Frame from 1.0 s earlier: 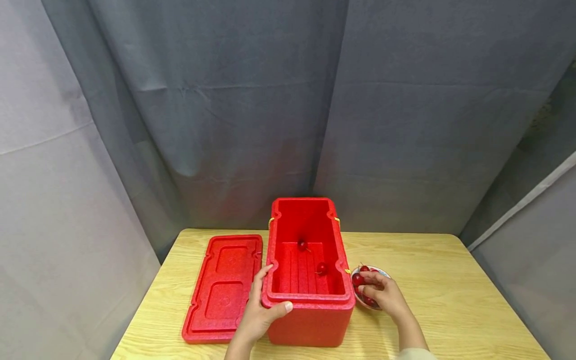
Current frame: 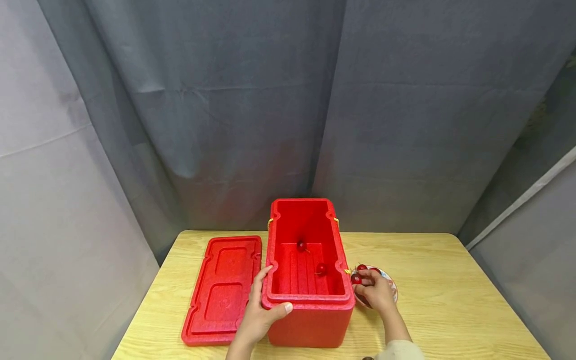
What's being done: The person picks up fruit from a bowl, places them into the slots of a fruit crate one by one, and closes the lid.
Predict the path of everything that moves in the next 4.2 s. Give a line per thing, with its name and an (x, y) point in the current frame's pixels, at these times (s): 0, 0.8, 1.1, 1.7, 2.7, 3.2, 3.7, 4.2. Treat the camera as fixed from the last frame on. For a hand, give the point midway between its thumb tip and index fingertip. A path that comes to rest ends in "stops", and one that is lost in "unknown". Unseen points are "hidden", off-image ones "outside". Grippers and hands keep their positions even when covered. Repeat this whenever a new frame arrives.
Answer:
dark red cherry: (356, 280) (366, 277) (370, 276) (368, 263) (357, 237) (348, 221) (335, 212) (319, 213)
right hand: (363, 278) (372, 273) (375, 271) (375, 260) (363, 236) (355, 221) (342, 212) (327, 212)

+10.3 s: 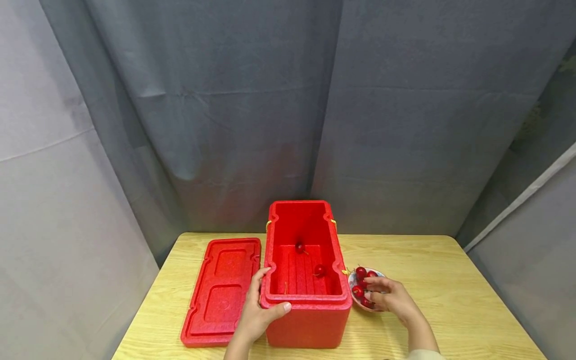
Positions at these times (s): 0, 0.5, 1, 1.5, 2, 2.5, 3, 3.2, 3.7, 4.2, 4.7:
red cherry: (358, 292) (358, 292) (358, 292) (358, 292) (356, 295) (356, 295) (357, 293) (358, 289) (361, 285) (364, 276) (359, 265)
right hand: (372, 283) (367, 286) (367, 288) (365, 291) (365, 293) (366, 294) (365, 291) (365, 287) (369, 282) (371, 273) (367, 262)

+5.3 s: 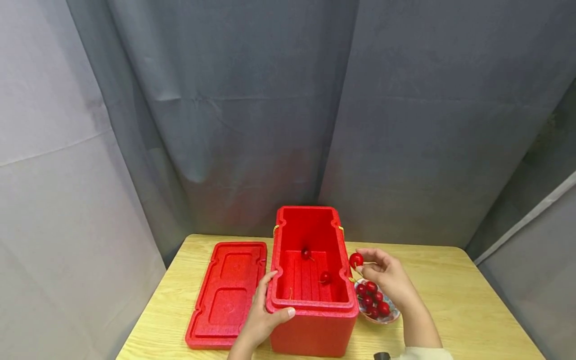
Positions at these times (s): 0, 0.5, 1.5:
red cherry: (356, 260) (347, 251) (328, 223)
right hand: (365, 259) (355, 249) (334, 222)

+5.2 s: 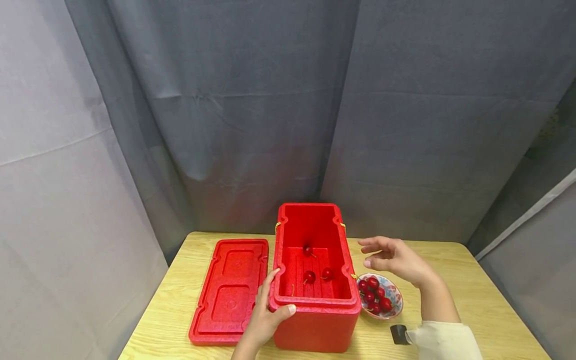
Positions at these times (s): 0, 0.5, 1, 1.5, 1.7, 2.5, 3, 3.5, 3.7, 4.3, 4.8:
right hand: (368, 252) (376, 264) (379, 272) (375, 278) (375, 280) (369, 287) (368, 288) (369, 290) (369, 289) (372, 286) (373, 280)

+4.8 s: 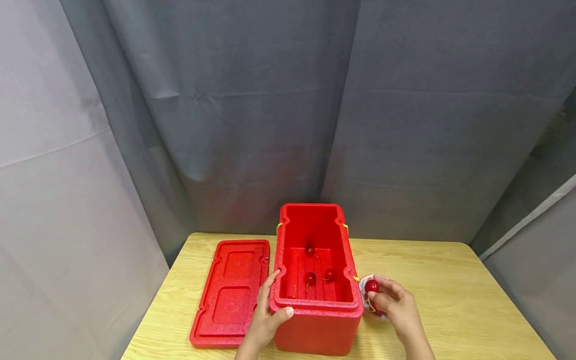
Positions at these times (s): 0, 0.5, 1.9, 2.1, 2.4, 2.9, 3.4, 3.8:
red cherry: (372, 287) (380, 279) (368, 237) (364, 232) (353, 224) (342, 217) (329, 218) (320, 218)
right hand: (377, 282) (385, 274) (374, 233) (370, 228) (361, 221) (348, 215) (336, 216) (327, 216)

